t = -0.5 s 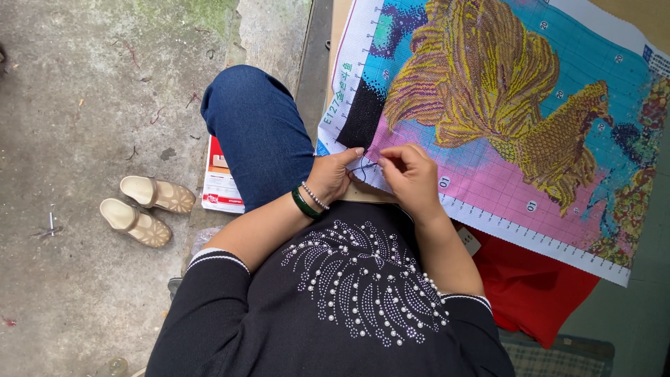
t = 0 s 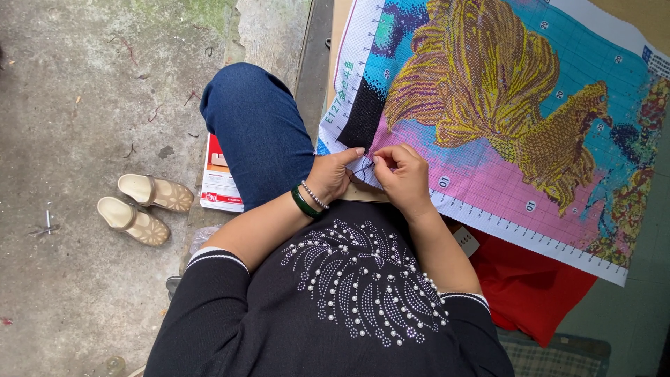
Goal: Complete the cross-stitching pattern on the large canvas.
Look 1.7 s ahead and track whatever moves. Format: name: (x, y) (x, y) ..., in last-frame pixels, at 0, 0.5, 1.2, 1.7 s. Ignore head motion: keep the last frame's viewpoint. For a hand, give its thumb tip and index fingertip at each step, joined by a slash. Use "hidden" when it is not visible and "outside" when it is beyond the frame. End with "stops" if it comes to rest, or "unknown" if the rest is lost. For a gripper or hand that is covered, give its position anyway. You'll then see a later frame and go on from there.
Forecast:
needle with black thread: (370, 163) (369, 162) (365, 155) (437, 234)
right hand: (376, 158)/(375, 155) (377, 154)/(375, 152) (369, 147)/(363, 139) (492, 231)/(495, 230)

